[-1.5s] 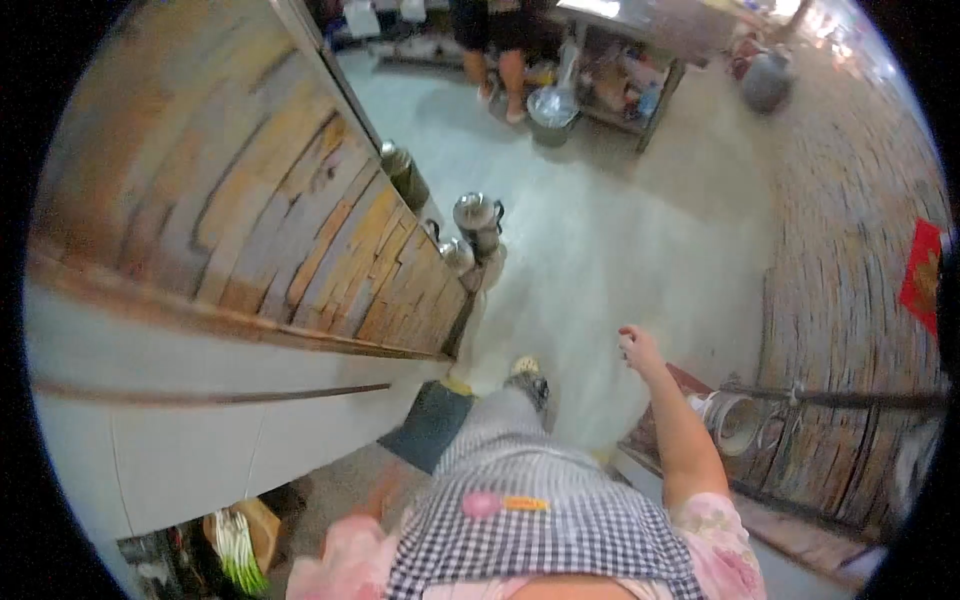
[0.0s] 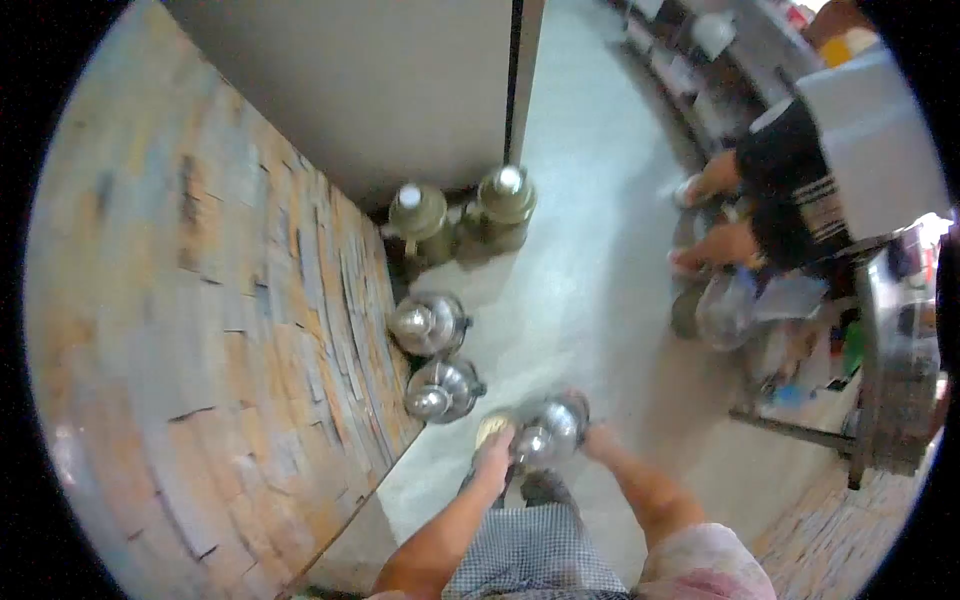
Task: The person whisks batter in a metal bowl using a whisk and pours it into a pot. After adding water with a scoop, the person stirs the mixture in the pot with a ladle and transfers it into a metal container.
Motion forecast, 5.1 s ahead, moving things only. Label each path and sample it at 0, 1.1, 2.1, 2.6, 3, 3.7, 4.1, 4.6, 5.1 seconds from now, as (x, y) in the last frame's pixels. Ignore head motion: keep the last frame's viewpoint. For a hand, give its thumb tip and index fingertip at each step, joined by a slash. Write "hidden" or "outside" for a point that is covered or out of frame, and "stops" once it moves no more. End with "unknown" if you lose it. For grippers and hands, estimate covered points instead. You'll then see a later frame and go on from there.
stainless steel thermos flask: (549, 432) outside (129, 544) (102, 509) (104, 509) (113, 491) (113, 489) stops
brown cork stopper: hidden outside (126, 558) hidden hidden (114, 509) (116, 512) (116, 510) (114, 503)
left hand: (506, 428)/(513, 434) outside (123, 556)/(130, 561) unknown
right hand: (576, 446)/(584, 435) outside (122, 539)/(121, 535) (95, 508)/(96, 505) (97, 509)/(97, 508) (116, 497)/(115, 493) (116, 494)/(114, 491) stops

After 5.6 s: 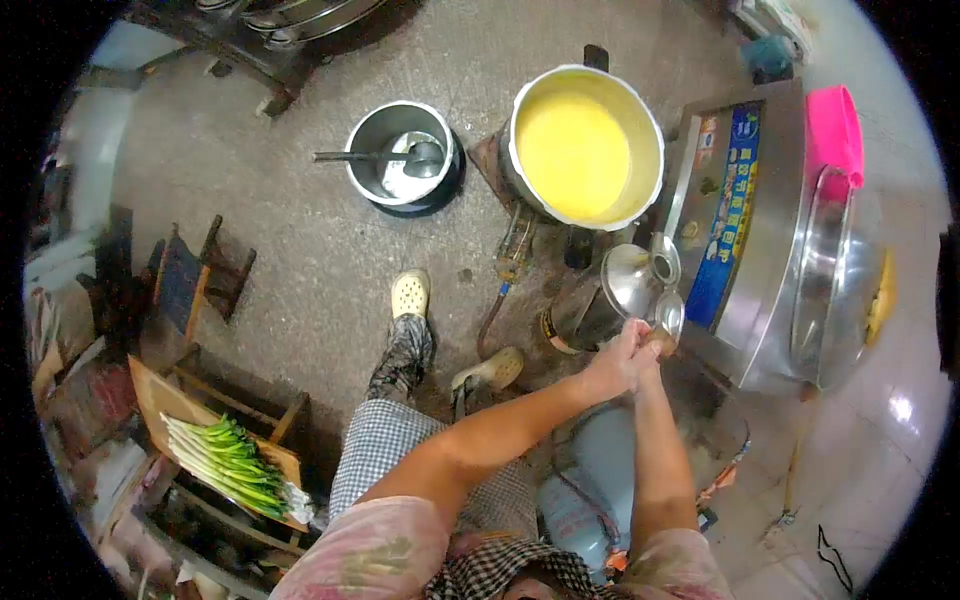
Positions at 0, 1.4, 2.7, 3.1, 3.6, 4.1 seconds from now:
stainless steel thermos flask: (612, 297) (574, 321) stops
brown cork stopper: (660, 343) (358, 192) (284, 349) (338, 461) (342, 460) (319, 458)
long-handled metal ladle: (386, 156) (394, 169) (610, 193) (585, 191) (620, 159) (585, 212)
left hand: (652, 346)/(646, 333) (362, 184)/(354, 194) (273, 344)/(284, 353) (326, 445)/(336, 452) (329, 448)/(337, 459) (309, 447)/(317, 453)
right hand: (624, 334)/(623, 326) (492, 321)/(486, 324) (648, 275)/(655, 238) (650, 239)/(632, 208) (662, 208)/(654, 183) (620, 260)/(616, 242)

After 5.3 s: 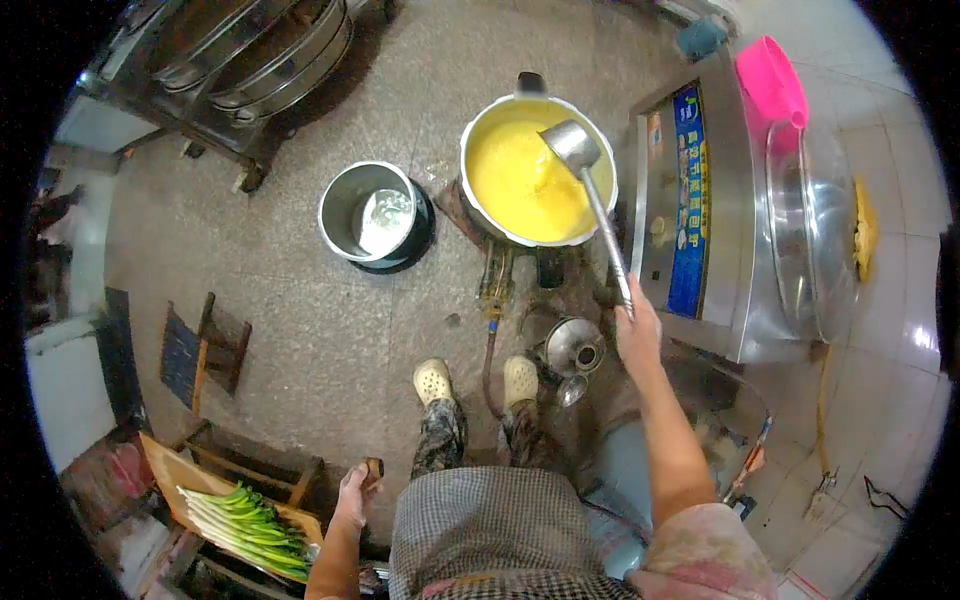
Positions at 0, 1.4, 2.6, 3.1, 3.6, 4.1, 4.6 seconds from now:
stainless steel thermos flask: (567, 342) (573, 328) (616, 312) (617, 314) (609, 313) (595, 300) (590, 353)
brown cork stopper: (372, 469) (604, 391) (617, 226) (620, 227) (635, 248) (650, 348) (505, 258)
long-handled metal ladle: (595, 202) (515, 182) stops
left hand: (362, 465)/(370, 467) (608, 404)/(600, 373) (622, 231)/(602, 229) (621, 228)/(604, 229) (631, 248)/(614, 246) (647, 348)/(637, 338) (510, 261)/(495, 252)
right hand: (621, 311)/(632, 276) (576, 382)/(580, 386) (607, 264)/(624, 246) (612, 265)/(628, 245) (611, 280)/(625, 260) (612, 346)/(615, 340) (591, 393)/(597, 390)

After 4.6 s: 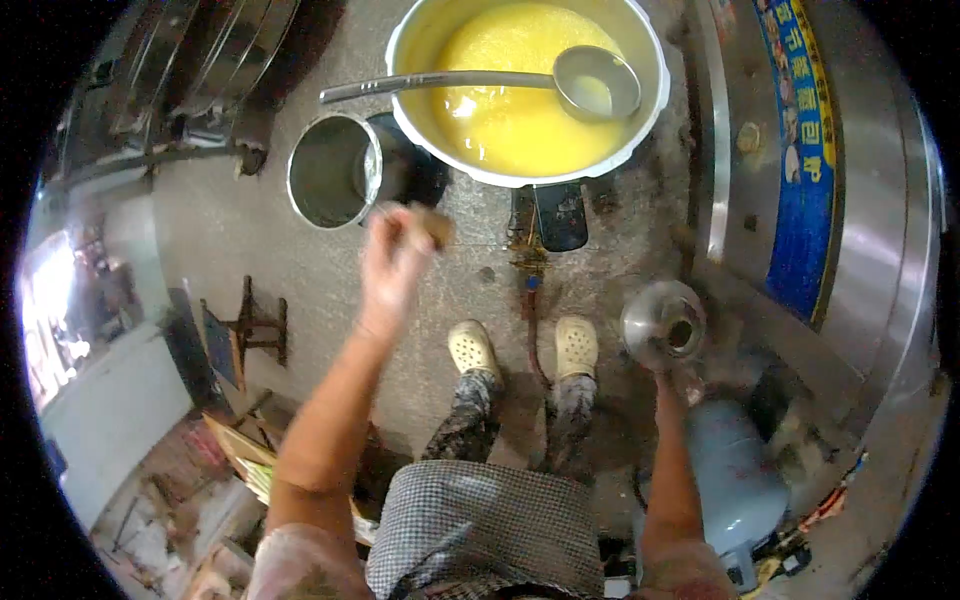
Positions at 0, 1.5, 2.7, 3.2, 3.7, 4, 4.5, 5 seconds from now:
stainless steel thermos flask: (660, 322) (651, 345) stops
brown cork stopper: (432, 228) (343, 453) (349, 483) (358, 486) (360, 475) (370, 468) (362, 473) (359, 474)
long-handled metal ladle: (495, 81) (590, 115) (598, 127) (484, 137) (594, 82) (681, 38) (557, 71) (555, 104)
left hand: (431, 237)/(419, 219) (337, 458)/(340, 444) (337, 481)/(349, 476) (348, 486)/(357, 482) (347, 473)/(357, 465) (356, 468)/(367, 458) (350, 471)/(357, 465) (349, 473)/(357, 472)
right hand: (658, 376)/(669, 368) (689, 232)/(677, 163) (658, 182)/(644, 144) (544, 236)/(545, 193) (642, 304)/(663, 227) (732, 297)/(766, 219) (617, 200)/(618, 132) (556, 160)/(563, 145)

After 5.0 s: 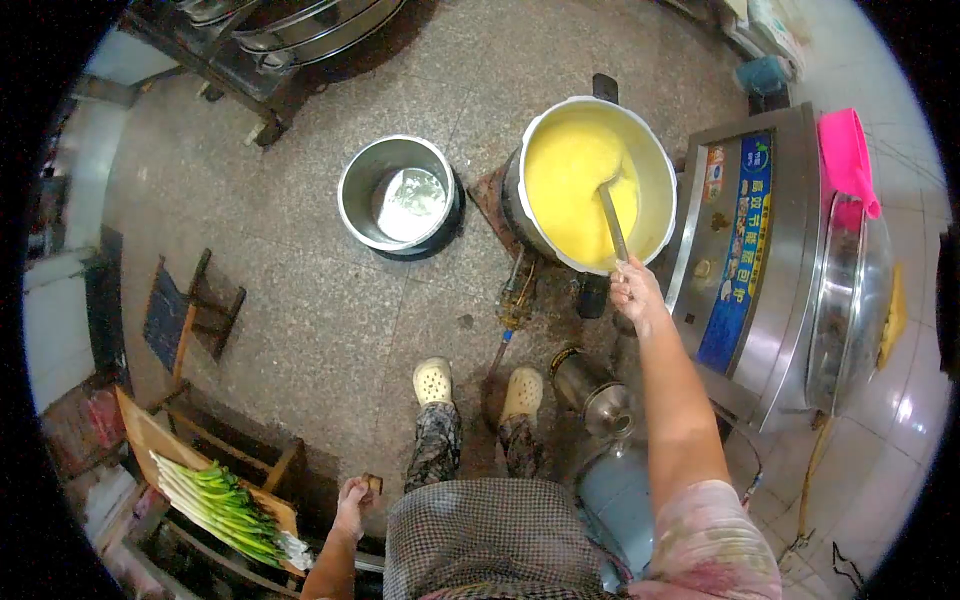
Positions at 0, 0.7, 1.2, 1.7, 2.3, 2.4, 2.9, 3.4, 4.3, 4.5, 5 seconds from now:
stainless steel thermos flask: (594, 394) (594, 394) (594, 394) (594, 394) (592, 399) (593, 399) (615, 379) (648, 350) (659, 352) (659, 350) (643, 339)
brown cork stopper: (372, 484) (380, 456) (546, 427) (585, 420) (584, 394) (581, 394) (540, 383) (546, 394) stops
long-handled metal ladle: (614, 225) (697, 245) (679, 262) (616, 327) (633, 304) (628, 299) (586, 275) (574, 285) (568, 282) (569, 280) (576, 279)
left hand: (364, 483)/(365, 483) (373, 456)/(372, 446) (534, 426)/(542, 404) (588, 418)/(587, 409) (596, 401)/(572, 368) (593, 403)/(569, 369) (545, 392)/(537, 371) (553, 404)/(546, 379) stops
right hand: (616, 264)/(617, 255) (675, 371)/(692, 337) (651, 397)/(684, 365) (594, 422)/(594, 394) (588, 435)/(597, 432) (590, 432)/(601, 428) (618, 413)/(626, 404) (666, 349)/(675, 343) (666, 316)/(682, 322) (667, 316)/(680, 321) (659, 365)/(663, 366)

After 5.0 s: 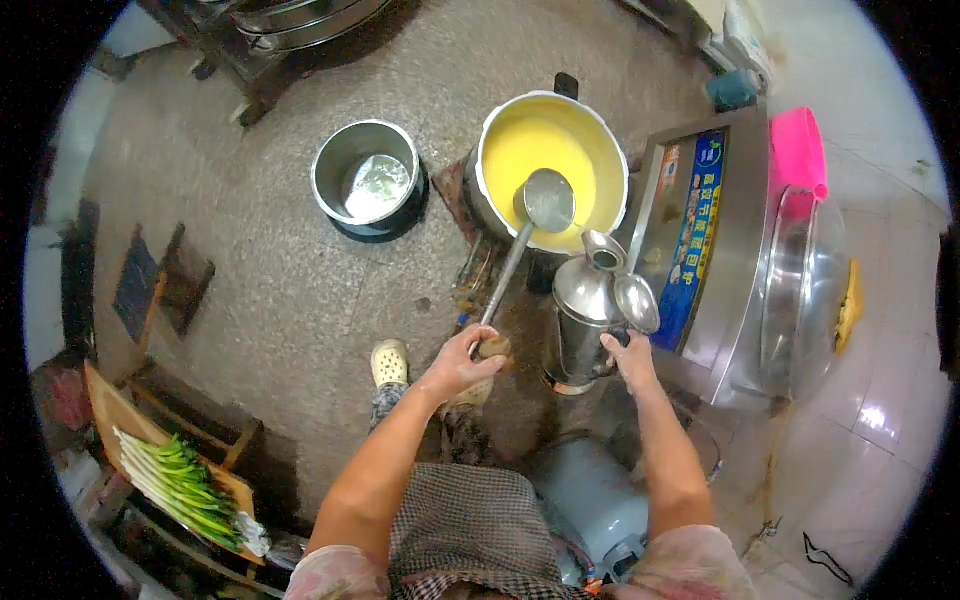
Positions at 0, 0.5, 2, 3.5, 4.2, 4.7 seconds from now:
stainless steel thermos flask: (590, 312) (563, 334) (557, 382) stops
brown cork stopper: (494, 349) (507, 354) (520, 391) (308, 479) (303, 489) (317, 479)
long-handled metal ladle: (522, 244) (534, 248) (574, 257) (587, 220) (532, 207) (648, 202)
left hand: (501, 363)/(495, 339) (513, 364)/(502, 342) (510, 381)/(526, 368) (295, 469)/(304, 476) (290, 477)/(296, 486) (305, 468)/(313, 474)
right hand: (605, 336)/(610, 338) (559, 369)/(564, 367) (565, 314)/(564, 312) (618, 263)/(625, 250) (547, 279)/(552, 284) (642, 311)/(649, 309)

